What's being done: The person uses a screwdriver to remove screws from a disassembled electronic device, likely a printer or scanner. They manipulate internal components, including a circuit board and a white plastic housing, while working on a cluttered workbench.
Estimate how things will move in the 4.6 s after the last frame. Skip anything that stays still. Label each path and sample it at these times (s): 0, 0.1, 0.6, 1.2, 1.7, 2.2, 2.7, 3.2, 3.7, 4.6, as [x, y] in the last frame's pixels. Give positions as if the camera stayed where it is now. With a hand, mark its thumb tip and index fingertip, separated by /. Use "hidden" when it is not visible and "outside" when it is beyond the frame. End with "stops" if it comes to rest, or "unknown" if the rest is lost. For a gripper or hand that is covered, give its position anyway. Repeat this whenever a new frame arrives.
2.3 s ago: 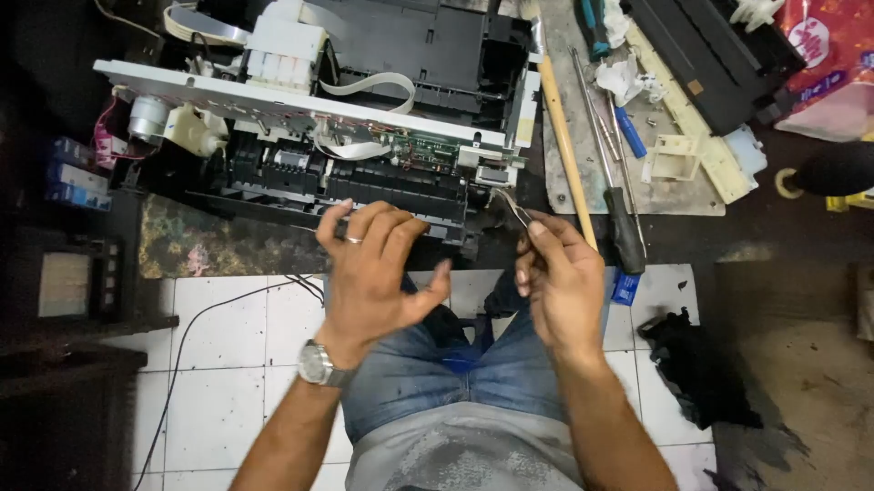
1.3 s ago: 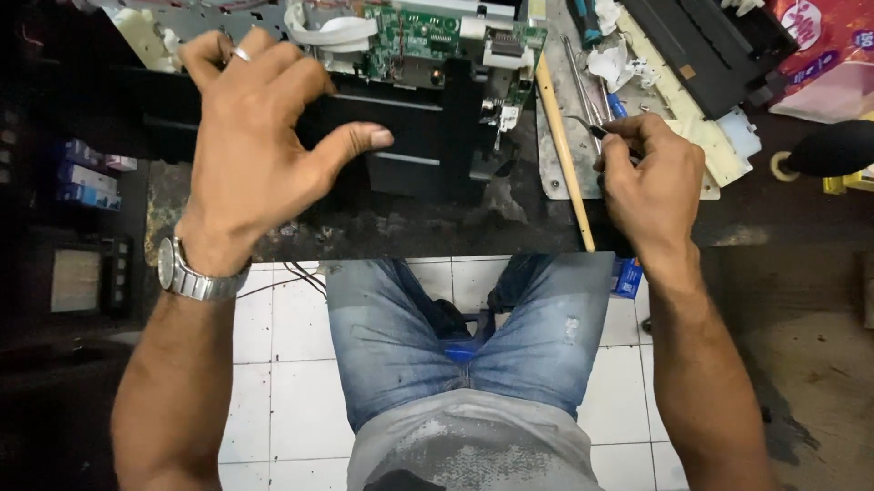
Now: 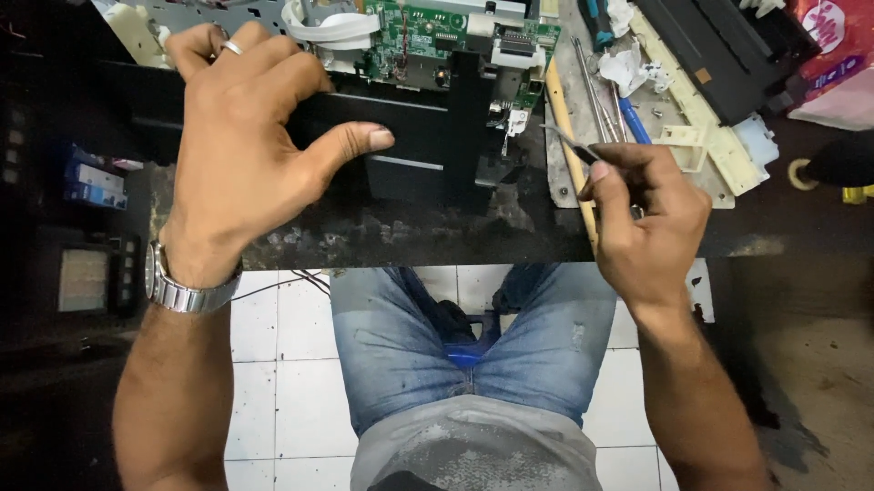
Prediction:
disassembled printer chassis: [341, 75] [341, 75] [344, 79] [339, 89] [338, 98] [337, 99] stops
curved metal tweezers: [579, 150] [587, 143] [590, 143] [517, 184] [501, 170] [499, 175] [496, 172] [507, 186] [503, 184] [492, 173]
left hand: [392, 141]/[315, 117] [395, 140]/[313, 119] [392, 144]/[317, 120] [382, 188]/[317, 179] [380, 191]/[319, 182] [379, 190]/[317, 183] [379, 195]/[318, 186] stops
right hand: [601, 163]/[597, 151] [607, 156]/[604, 143] [611, 165]/[615, 145] [534, 205]/[531, 184] [526, 196]/[521, 175] [531, 202]/[522, 179] [524, 196]/[516, 181] [528, 214]/[525, 186] [527, 210]/[521, 184] [523, 206]/[508, 180]

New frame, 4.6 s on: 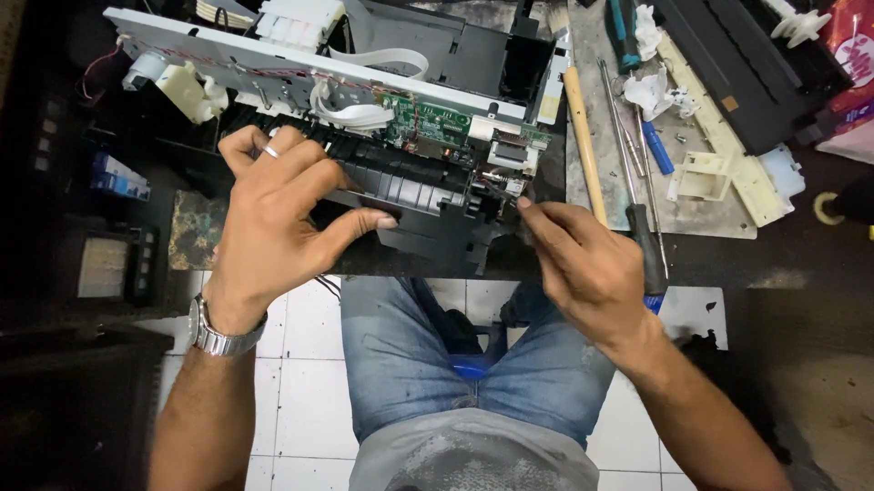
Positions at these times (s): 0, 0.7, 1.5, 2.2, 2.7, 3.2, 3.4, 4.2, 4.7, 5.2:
disassembled printer chassis: [358, 120] [356, 120] [355, 121] [363, 121] [367, 136] stops
curved metal tweezers: [508, 195] [525, 209] [505, 199] [501, 259] [495, 255] [490, 264] [488, 261] [487, 263] [571, 300] [637, 204]
left hand: [396, 218]/[339, 205] [394, 219]/[341, 205] [395, 217]/[337, 206] [395, 231]/[342, 220] [398, 251]/[354, 246] [400, 252]/[350, 249] [398, 253]/[369, 244] [401, 259]/[362, 246] [319, 310]/[307, 299] [290, 310]/[269, 289]
right hand: [538, 229]/[524, 204] [557, 242]/[546, 220] [528, 235]/[522, 212] [517, 237]/[490, 212] [486, 234]/[483, 224] [488, 240]/[485, 227] [485, 231]/[483, 233] [483, 238]/[482, 229] [556, 306]/[574, 287] [640, 218]/[650, 200]

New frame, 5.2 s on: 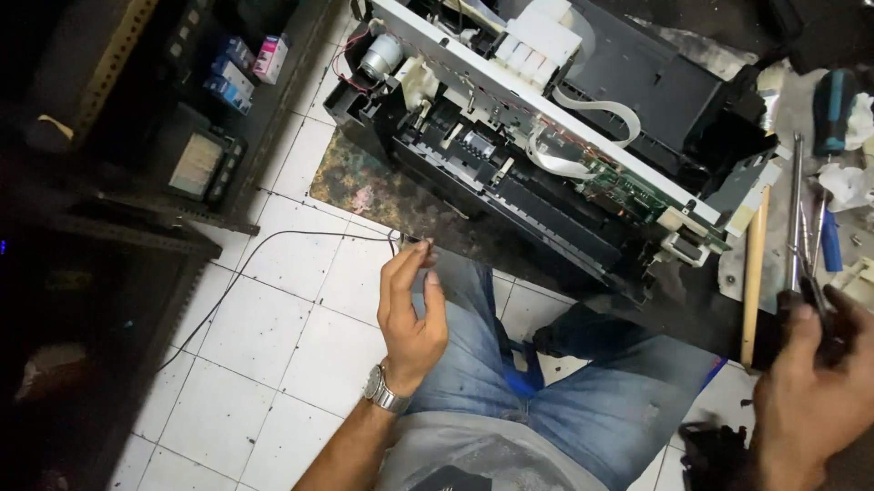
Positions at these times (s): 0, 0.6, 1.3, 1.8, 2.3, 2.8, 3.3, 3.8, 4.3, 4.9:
disassembled printer chassis: [560, 136] [560, 136] [560, 136] [560, 136] [560, 136] [560, 136] [560, 136] [568, 139] [564, 139] [551, 163]
curved metal tweezers: [813, 293] [822, 260] [865, 272] [865, 272] [865, 272] [865, 272] [865, 272] hidden hidden hidden
left hand: [429, 277]/[422, 251] [455, 291]/[448, 267] [631, 342]/[604, 292] [604, 326]/[592, 289] [590, 315]/[593, 289] [593, 315]/[599, 293] [591, 317]/[598, 298] [640, 321]/[587, 260] [622, 304]/[541, 243] [525, 324]/[460, 235]
right hand: [812, 309]/[830, 294] [811, 281]/[836, 263] [721, 253]/[751, 222] [740, 241]/[756, 235] [758, 227]/[775, 214] [746, 221]/[762, 203] [740, 221]/[753, 205] [809, 211]/[834, 147] [806, 187]/[808, 131] [786, 235]/[790, 206]

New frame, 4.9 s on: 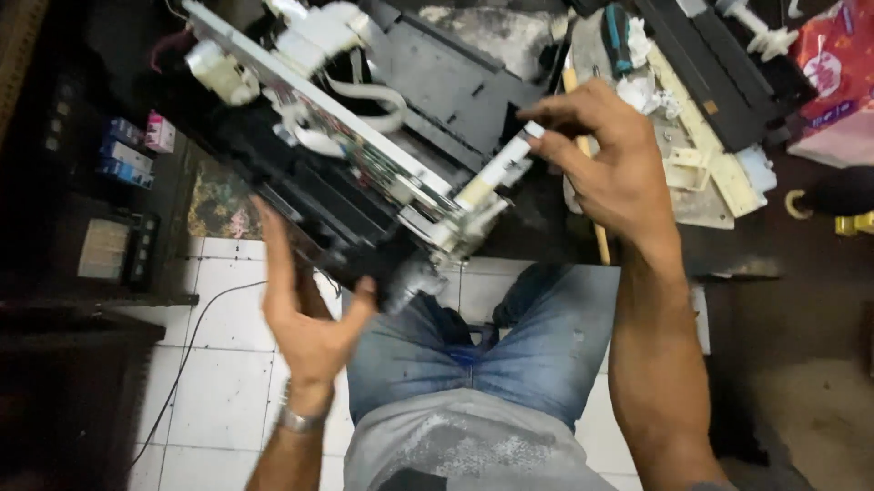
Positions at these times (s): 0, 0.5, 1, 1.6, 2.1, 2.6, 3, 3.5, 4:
disassembled printer chassis: [366, 136] [361, 136] [372, 185] [381, 155] [392, 147] stops
small sensor board on white ribbon cable: hidden [456, 182] [456, 182] [456, 182] [455, 166] [463, 174] [474, 209] [464, 233] [484, 194]
left hand: [367, 276]/[270, 212] [287, 232]/[202, 149] [398, 154]/[390, 96] [391, 112]/[365, 121] [387, 117]/[367, 117] [390, 118]/[366, 115] [388, 116]/[357, 114] [392, 112]/[358, 114] [391, 118]/[350, 115]
right hand: [533, 136]/[525, 112] [489, 104]/[506, 94] [476, 73]/[485, 76] [494, 83]/[523, 34] [466, 171]/[484, 160] [485, 183]/[501, 177] [493, 225]/[510, 214] [479, 251]/[496, 242] [505, 206]/[518, 200]

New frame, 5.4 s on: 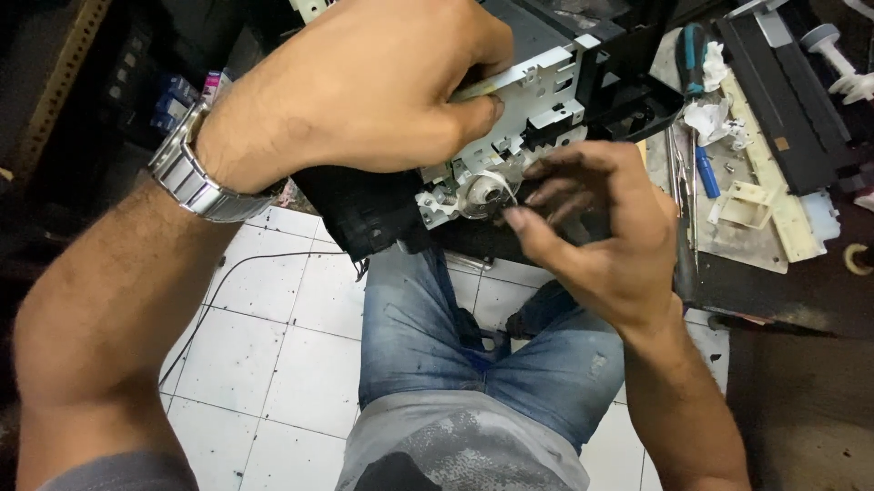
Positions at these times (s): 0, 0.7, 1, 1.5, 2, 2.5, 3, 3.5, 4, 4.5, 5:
disassembled printer chassis: [467, 143] [469, 148] [468, 147] [470, 148] [474, 136] [472, 139] [474, 141] [468, 138] [473, 130] stops
small sensor board on white ribbon cable: [508, 202] [490, 185] [498, 178] [511, 166] [518, 177] [512, 162] [534, 140] stops
left hand: [476, 106]/[449, 106] [477, 107]/[434, 105] [478, 105]/[435, 104] [480, 104]/[443, 106] [476, 103]/[447, 107] [477, 106]/[447, 109] [472, 106]/[451, 105] [477, 97]/[446, 99] [480, 97]/[441, 102] [476, 85]/[432, 98] [475, 89]/[428, 91]
right hand: [510, 213]/[554, 158] [488, 176]/[509, 173] [501, 167]/[498, 180] [515, 161]/[530, 158] [506, 185]/[533, 157] [542, 170]/[516, 153] [530, 151]/[550, 136] [541, 148]/[550, 138] [541, 151]/[550, 142] stops

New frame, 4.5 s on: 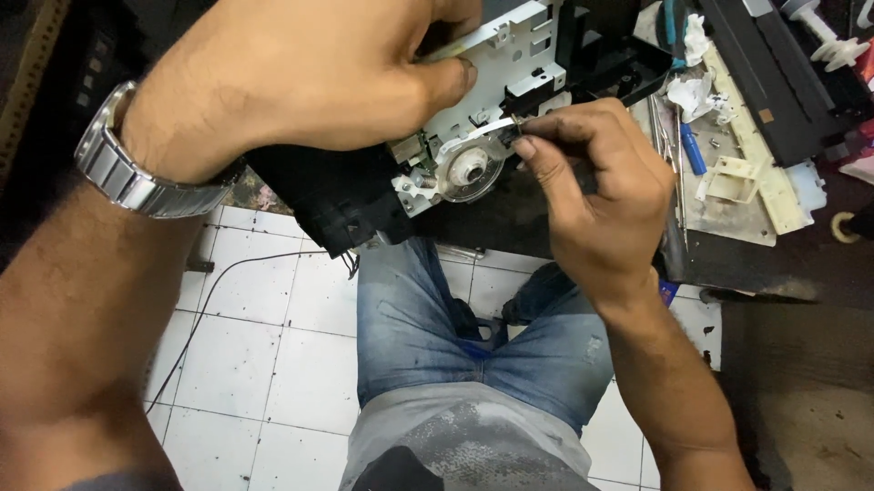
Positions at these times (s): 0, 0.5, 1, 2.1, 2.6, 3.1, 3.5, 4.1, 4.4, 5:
small sensor board on white ribbon cable: [512, 132] [510, 133] [511, 135] [503, 149] [500, 141] [508, 134] stops
left hand: [450, 73]/[403, 89] [448, 77]/[399, 82] [454, 73]/[398, 82] [444, 90]/[406, 92] [446, 86]/[404, 91] [449, 76]/[405, 84] [444, 75]/[397, 84] [451, 72]/[407, 77] [451, 73]/[402, 77] [452, 81]/[408, 84]
right hand: [524, 133]/[536, 129] [520, 137]/[531, 135] [516, 146]/[530, 138] [513, 158]/[522, 147] [505, 149]/[516, 139] [518, 141]/[526, 131] [513, 140]/[523, 126] [500, 145]/[523, 127] [507, 144]/[529, 129] [496, 147]/[524, 142]

